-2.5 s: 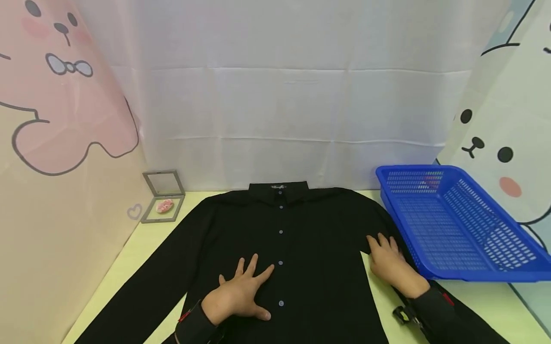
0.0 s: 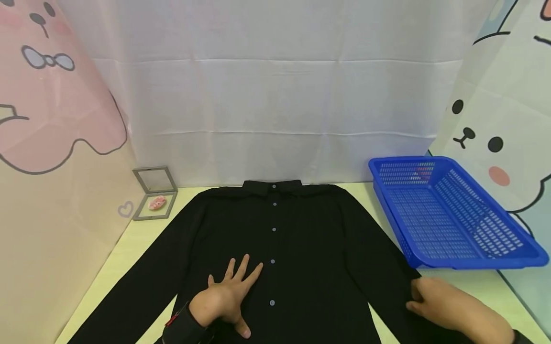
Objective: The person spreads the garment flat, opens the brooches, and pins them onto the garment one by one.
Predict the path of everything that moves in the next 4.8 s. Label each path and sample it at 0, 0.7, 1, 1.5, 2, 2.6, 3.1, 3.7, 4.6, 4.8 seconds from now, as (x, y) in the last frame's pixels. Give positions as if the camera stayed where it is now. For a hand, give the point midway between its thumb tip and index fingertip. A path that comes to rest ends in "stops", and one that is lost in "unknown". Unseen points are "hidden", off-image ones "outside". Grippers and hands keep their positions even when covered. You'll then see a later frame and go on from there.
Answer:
left hand: (258, 296) (232, 276) (237, 278) (243, 289) (248, 291) (260, 305) (272, 313) (269, 286) stops
right hand: (409, 307) (291, 209) (276, 200) (272, 201) (257, 192) (257, 208) (291, 222) (292, 206) (234, 211) (234, 209)

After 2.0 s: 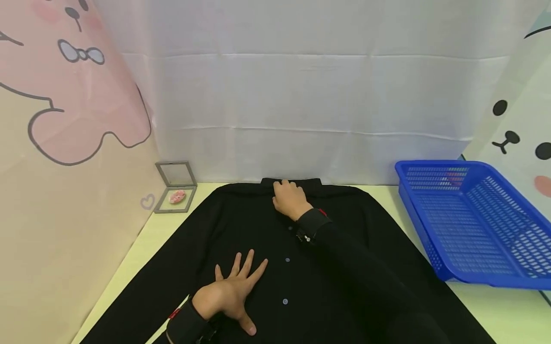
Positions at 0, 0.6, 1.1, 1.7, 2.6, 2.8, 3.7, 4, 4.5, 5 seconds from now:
left hand: (264, 291) (276, 306) (287, 316) (286, 288) (285, 291) (285, 292) (286, 292) (285, 291) (280, 281) (278, 282)
right hand: (275, 191) (275, 207) (309, 223) (311, 207) (252, 209) (252, 207) (271, 236) (297, 267) (321, 280) (321, 280)

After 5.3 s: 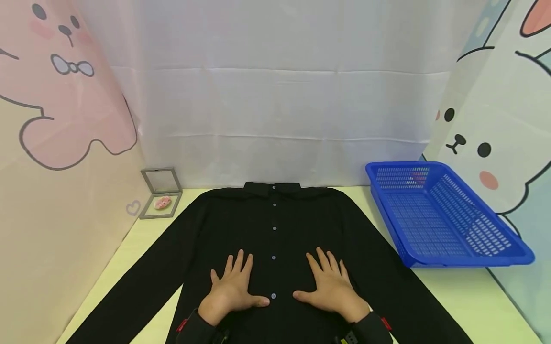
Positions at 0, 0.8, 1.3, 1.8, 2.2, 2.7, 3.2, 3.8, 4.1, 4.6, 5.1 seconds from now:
left hand: (260, 277) (260, 226) (247, 193) (249, 189) (251, 190) (246, 188) (245, 176) (248, 191) (255, 192) (261, 204) (234, 223)
right hand: (300, 273) (292, 232) (298, 192) (298, 188) (293, 194) (295, 178) (298, 176) (300, 189) (297, 188) (291, 200) (302, 218)

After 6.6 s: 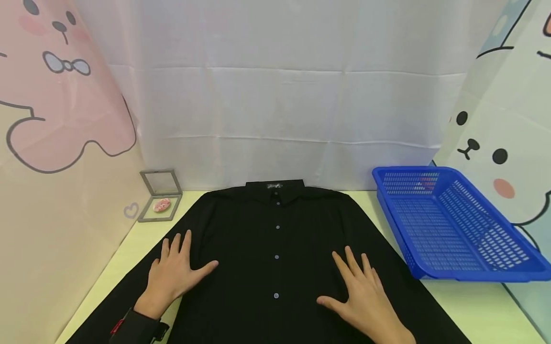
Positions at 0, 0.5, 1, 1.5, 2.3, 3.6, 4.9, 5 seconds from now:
left hand: (201, 246) (185, 241) (182, 229) (183, 224) (162, 212) (159, 210) (158, 203) (157, 201)
right hand: (324, 274) (320, 278) (320, 278) (314, 278) (280, 269) unknown

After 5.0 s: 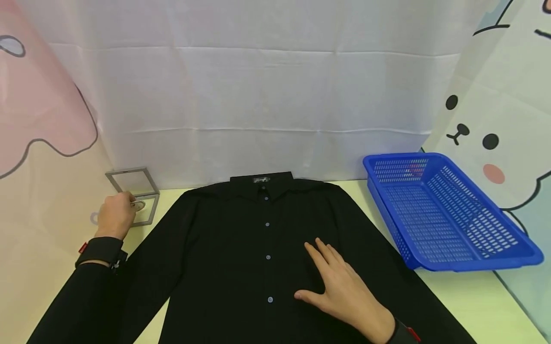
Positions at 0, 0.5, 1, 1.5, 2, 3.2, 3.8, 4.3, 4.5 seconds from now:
round pink brooch with metal back: (137, 205) (141, 205) (156, 218) (186, 239) (214, 248) (271, 269) (272, 275) (274, 287) (273, 290)
left hand: (134, 204) (137, 206) (151, 217) (180, 240) (210, 248) (266, 268) (272, 274) stops
right hand: (300, 267) (301, 267) (303, 270) (302, 273) (287, 278) (271, 265) (273, 273) (272, 282) (272, 284)

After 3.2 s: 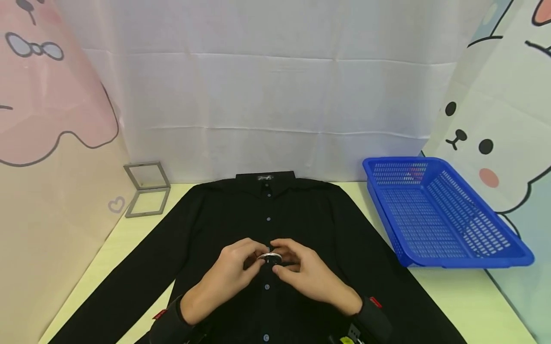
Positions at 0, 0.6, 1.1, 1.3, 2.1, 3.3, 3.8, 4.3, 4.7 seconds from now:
round pink brooch with metal back: (270, 258) (270, 264) (272, 275) (271, 277) (273, 268) (275, 259) (275, 258) (274, 261) (275, 264)
left hand: (265, 259) (271, 264) (272, 264) (273, 264) (275, 266) (271, 257) (271, 253) (270, 256) (271, 257)
right hand: (271, 255) (272, 263) (270, 271) (270, 273) (277, 263) (282, 257) (282, 255) (280, 254) (278, 254)

